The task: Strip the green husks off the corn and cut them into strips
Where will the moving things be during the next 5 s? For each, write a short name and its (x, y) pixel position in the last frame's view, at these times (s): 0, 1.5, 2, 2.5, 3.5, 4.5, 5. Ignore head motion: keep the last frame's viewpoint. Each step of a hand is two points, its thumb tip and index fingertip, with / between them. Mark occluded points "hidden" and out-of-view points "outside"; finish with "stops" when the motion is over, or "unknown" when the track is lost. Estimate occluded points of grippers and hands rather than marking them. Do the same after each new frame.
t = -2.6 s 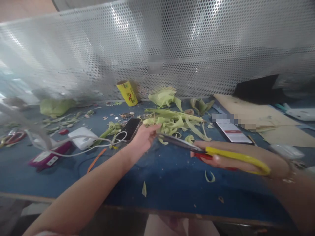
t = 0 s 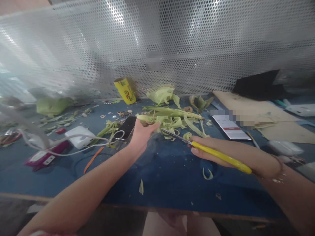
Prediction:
small corn ear with green husks: (149, 120) (153, 125) (153, 125) (153, 124) (151, 122) (155, 124) (154, 125)
left hand: (162, 123)/(152, 118) (164, 127)/(159, 126) (165, 127)/(159, 124) (161, 123)/(157, 120) (158, 120)/(153, 120) (165, 125)/(159, 123) (164, 125)/(158, 124)

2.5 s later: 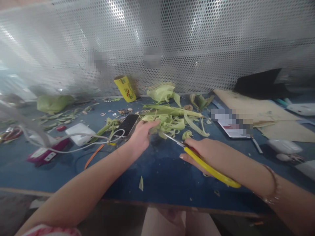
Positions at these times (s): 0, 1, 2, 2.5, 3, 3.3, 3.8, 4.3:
scissors with yellow and red handles: (187, 149) (187, 147) (185, 148) (186, 149) (217, 131) (204, 124) (230, 141) (230, 141)
small corn ear with green husks: (153, 122) (151, 120) (155, 122) (154, 122) (157, 121) (164, 121) (177, 128) (178, 132)
left hand: (161, 121)/(157, 118) (158, 118)/(153, 117) (165, 123)/(159, 120) (164, 123)/(158, 122) (160, 120)/(153, 117) (166, 123)/(156, 116) (177, 135)/(173, 129) (175, 131)/(173, 127)
right hand: (181, 157)/(190, 153) (183, 154)/(185, 148) (179, 155)/(185, 151) (180, 157)/(188, 152) (213, 141)/(205, 133) (205, 128)/(205, 126) (183, 136)/(180, 125) (185, 133)/(183, 130)

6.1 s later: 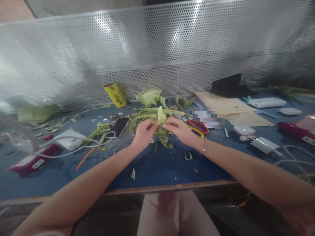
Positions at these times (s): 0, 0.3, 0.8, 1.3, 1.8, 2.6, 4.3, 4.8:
scissors with yellow and red handles: (192, 125) (192, 125) (192, 125) (192, 125) (192, 125) (192, 125) (183, 108) (170, 122)
small corn ear with green husks: (161, 125) (163, 125) (165, 126) (165, 126) (165, 126) (164, 127) (144, 118) (142, 116)
left hand: (158, 124)/(156, 129) (162, 125)/(160, 129) (166, 129)/(164, 129) (165, 130)/(162, 130) (165, 127)/(164, 127) (165, 130)/(163, 131) (148, 122)/(142, 118) (144, 122)/(141, 118)
right hand: (163, 126)/(165, 129) (162, 124)/(164, 124) (163, 124)/(166, 125) (163, 123)/(168, 125) (162, 124)/(164, 122) (161, 124)/(164, 124) (187, 117)/(186, 113) (174, 131)/(177, 125)

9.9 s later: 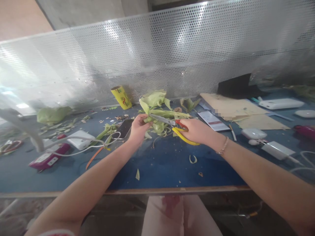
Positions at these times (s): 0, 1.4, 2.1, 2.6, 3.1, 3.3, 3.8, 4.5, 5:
scissors with yellow and red handles: (175, 124) (179, 121) (176, 122) (176, 122) (180, 117) (188, 120) (198, 127) stops
small corn ear with green husks: (147, 118) (150, 117) (149, 117) (150, 118) (152, 118) (155, 121) (159, 130) (161, 132) (160, 126)
left hand: (153, 123)/(148, 117) (155, 123)/(151, 117) (151, 124)/(150, 117) (151, 124)/(150, 118) (154, 124)/(151, 117) (157, 124)/(154, 119) (164, 135)/(163, 128) (161, 122)/(162, 126) (152, 117)/(153, 118)
right hand: (175, 131)/(182, 131) (176, 129)/(182, 125) (178, 128)/(180, 120) (180, 128)/(182, 122) (180, 124)/(188, 124) (188, 124)/(196, 127) (174, 130)/(169, 120) (174, 134)/(172, 135) (175, 130)/(173, 130)

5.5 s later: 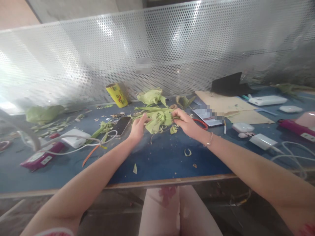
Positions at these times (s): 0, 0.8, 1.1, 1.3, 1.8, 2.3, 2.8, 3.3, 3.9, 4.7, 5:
scissors with yellow and red handles: (193, 120) (185, 120) (185, 120) (185, 120) (181, 109) (171, 120) (175, 114) (178, 118) (174, 123) stops
small corn ear with green husks: (157, 121) (154, 122) (149, 120) (145, 120) (137, 118) (133, 117) (146, 113) (151, 117) (152, 120) stops
right hand: (174, 121)/(173, 120) (186, 122)/(190, 121) (188, 126)/(189, 123) (187, 125)/(188, 121) (182, 116)/(183, 110) (169, 125)/(166, 120) (176, 122)/(172, 111) (180, 124)/(175, 116) (176, 129)/(171, 124) (174, 128)/(170, 126) (178, 126)/(174, 125)

